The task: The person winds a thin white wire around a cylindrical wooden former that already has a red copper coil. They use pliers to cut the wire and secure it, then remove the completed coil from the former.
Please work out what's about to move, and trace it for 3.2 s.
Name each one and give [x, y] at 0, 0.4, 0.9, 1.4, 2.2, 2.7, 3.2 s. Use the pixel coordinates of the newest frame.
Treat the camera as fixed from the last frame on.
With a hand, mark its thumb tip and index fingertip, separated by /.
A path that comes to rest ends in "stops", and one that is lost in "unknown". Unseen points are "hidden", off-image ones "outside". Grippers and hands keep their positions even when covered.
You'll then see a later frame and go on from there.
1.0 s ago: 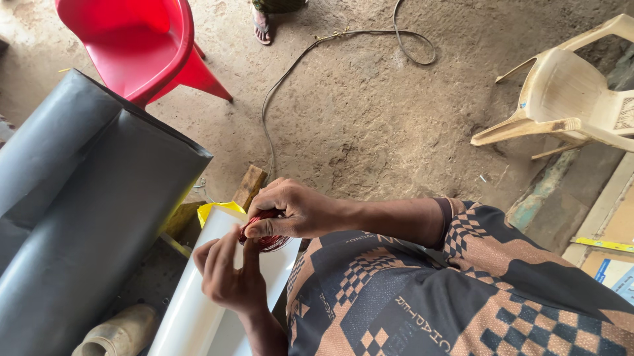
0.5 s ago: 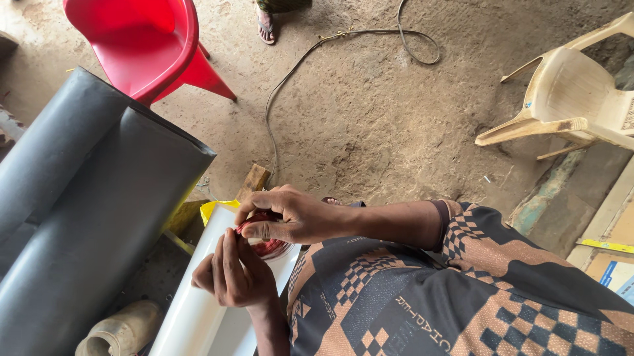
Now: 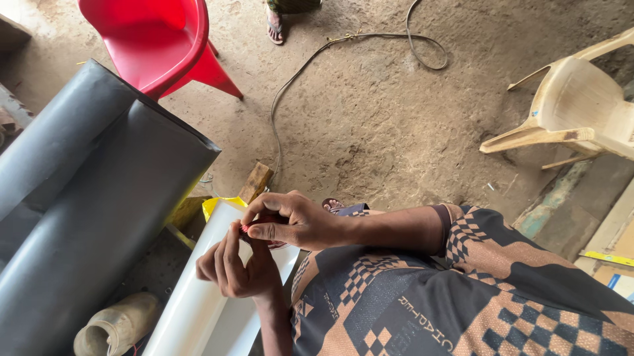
red copper wire coil: [266, 231] [268, 226] [265, 224] [257, 228] [248, 231] [243, 233] [241, 235]
left hand: [248, 223]/[232, 224] [247, 218]/[235, 219] [240, 218]/[234, 224] [240, 223]/[233, 230] [234, 224]/[237, 233] [239, 221]/[233, 223] [219, 240]/[206, 244]
right hand: [252, 234]/[244, 225] [256, 226]/[247, 222] [251, 230]/[242, 222] [248, 245]/[237, 226] [251, 243]/[232, 230] [247, 241]/[237, 225] [254, 239]/[237, 213]

